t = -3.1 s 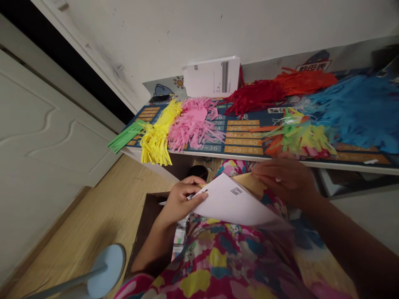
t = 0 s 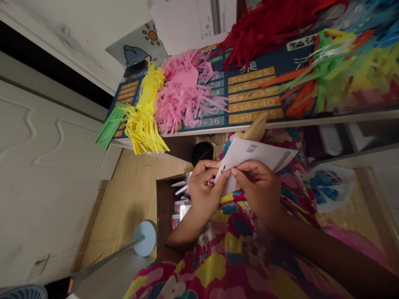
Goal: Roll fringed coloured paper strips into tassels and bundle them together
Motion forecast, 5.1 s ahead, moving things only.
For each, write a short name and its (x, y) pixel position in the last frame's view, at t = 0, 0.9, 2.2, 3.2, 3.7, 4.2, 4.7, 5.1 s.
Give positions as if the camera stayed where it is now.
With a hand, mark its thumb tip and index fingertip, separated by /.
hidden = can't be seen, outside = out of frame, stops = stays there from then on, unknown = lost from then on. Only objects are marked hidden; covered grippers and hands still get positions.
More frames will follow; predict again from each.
white printed instruction sheets: (254, 159) (246, 168) (252, 89) stops
tan paper sheet: (256, 130) (259, 147) (229, 173) (237, 191) (225, 185) (229, 202) (226, 192) (230, 200)
left hand: (229, 171)/(229, 174) (239, 177)/(240, 171) (185, 179)/(182, 175) (181, 185)/(183, 178) (210, 185)/(212, 182) (200, 179)/(202, 180) (203, 181)/(206, 179) (208, 181)/(211, 184)
right hand: (232, 168)/(238, 171) (253, 166)/(258, 159) (240, 155)/(241, 152) (255, 161)/(261, 160) (228, 177)/(226, 182) (234, 175)/(240, 182) (241, 174)/(236, 181) (239, 175)/(236, 181)

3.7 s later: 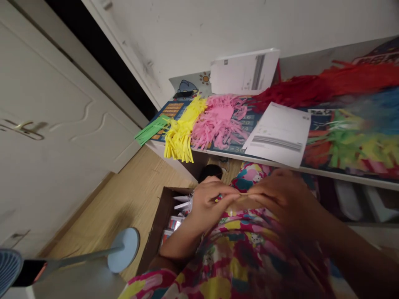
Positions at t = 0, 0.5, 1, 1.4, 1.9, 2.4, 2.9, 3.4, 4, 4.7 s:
white printed instruction sheets: (279, 135) (279, 135) (279, 135) (279, 135) (279, 135) (279, 135) (279, 135) (279, 135) (279, 135) (287, 95)
tan paper sheet: (245, 202) (244, 219) (242, 209) (244, 217) (242, 216) (243, 218) (248, 218) (256, 212) outside outside
left hand: (239, 194)/(241, 192) (232, 187)/(231, 189) (234, 189)/(235, 189) (238, 190)/(238, 195) (231, 187)/(231, 193) (231, 185)/(227, 194) (235, 185)/(230, 195) (230, 174)/(237, 179) (259, 173)/(259, 162) (297, 128)/(270, 100)
right hand: (255, 193)/(250, 198) (258, 194)/(260, 202) (265, 193)/(259, 200) (263, 194)/(258, 200) (275, 195)/(274, 205) (282, 199)/(278, 203) (290, 197)/(274, 195) (358, 193)/(350, 204) outside (318, 132)/(297, 134)

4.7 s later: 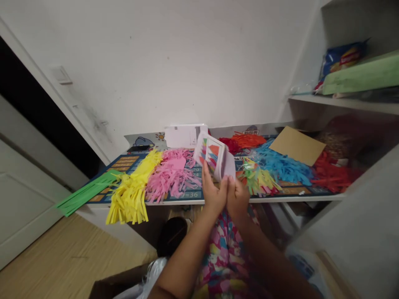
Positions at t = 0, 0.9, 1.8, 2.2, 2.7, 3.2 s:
white printed instruction sheets: (214, 156) (214, 177) (213, 172) (215, 171) (215, 172) (219, 174)
bunch of mixed-colour fringed paper strips: (259, 179) (261, 181) (253, 197) (249, 205) (236, 206) (247, 198)
left hand: (222, 177)/(203, 161) (216, 196)/(223, 186) (224, 188)/(226, 179) (223, 185)/(225, 176) (226, 189)/(228, 179) (231, 192)/(232, 183)
right hand: (232, 178)/(225, 180) (240, 171)/(246, 160) unknown

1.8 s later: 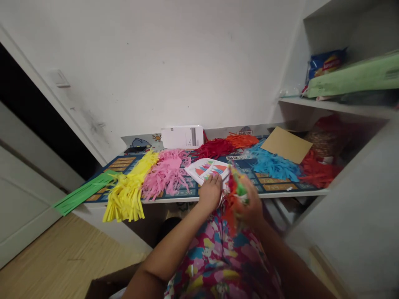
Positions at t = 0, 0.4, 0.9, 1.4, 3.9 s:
white printed instruction sheets: (208, 172) (210, 171) (210, 172) (214, 173) (220, 185)
bunch of mixed-colour fringed paper strips: (246, 194) (242, 203) (229, 204) (240, 196) hidden
left hand: (219, 186)/(220, 178) (217, 184)/(219, 175) (219, 187)/(222, 178) (224, 190)/(226, 182) (199, 173)/(199, 171)

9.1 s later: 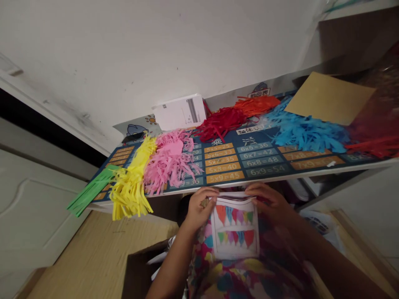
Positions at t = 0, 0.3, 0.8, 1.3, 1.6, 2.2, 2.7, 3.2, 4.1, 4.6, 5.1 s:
white printed instruction sheets: (235, 226) (236, 227) (238, 231) (239, 234) (238, 236) (242, 235) (235, 238) (235, 237) (237, 241) (239, 241) (237, 232)
left hand: (216, 199)/(219, 198) (221, 198)/(220, 198) (221, 203)/(223, 199) (228, 212)/(224, 201) (226, 216)/(225, 205) (223, 213)/(223, 208) (241, 218)/(228, 200) (249, 218)/(245, 198) (256, 219)/(260, 212) (251, 226)/(253, 217) (227, 216)/(230, 212)
right hand: (253, 201)/(245, 195) (246, 196)/(242, 194) (247, 203)/(242, 201) (238, 210)/(229, 204) (233, 212)/(230, 208) (237, 209)/(232, 211) (248, 207)/(241, 208) (253, 216)/(244, 202) (253, 221)/(245, 200) (257, 219)/(248, 213) (255, 213)/(250, 212)

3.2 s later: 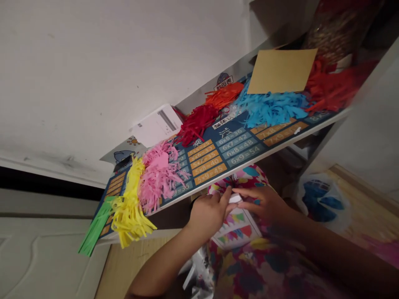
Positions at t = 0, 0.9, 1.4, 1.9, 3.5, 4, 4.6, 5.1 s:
white printed instruction sheets: (236, 226) (237, 229) (238, 228) (233, 221) (226, 190) (225, 207) stops
tan paper sheet: (281, 71) (281, 71) (281, 71) (281, 71) (277, 77) (259, 52) (197, 150) (196, 156)
left hand: (235, 206)/(229, 188) (236, 206)/(240, 199) (234, 214)/(235, 205) (214, 212)/(217, 207) (209, 188)/(211, 186) (204, 183)/(202, 174) (159, 152)/(163, 148) (146, 159)/(152, 153)
right hand: (239, 203)/(230, 192) (240, 208)/(229, 191) (241, 205)/(234, 202) (238, 200)/(236, 200) (268, 53)/(273, 49) (256, 39)/(256, 39) (198, 105)/(195, 91) (192, 138)/(198, 135)

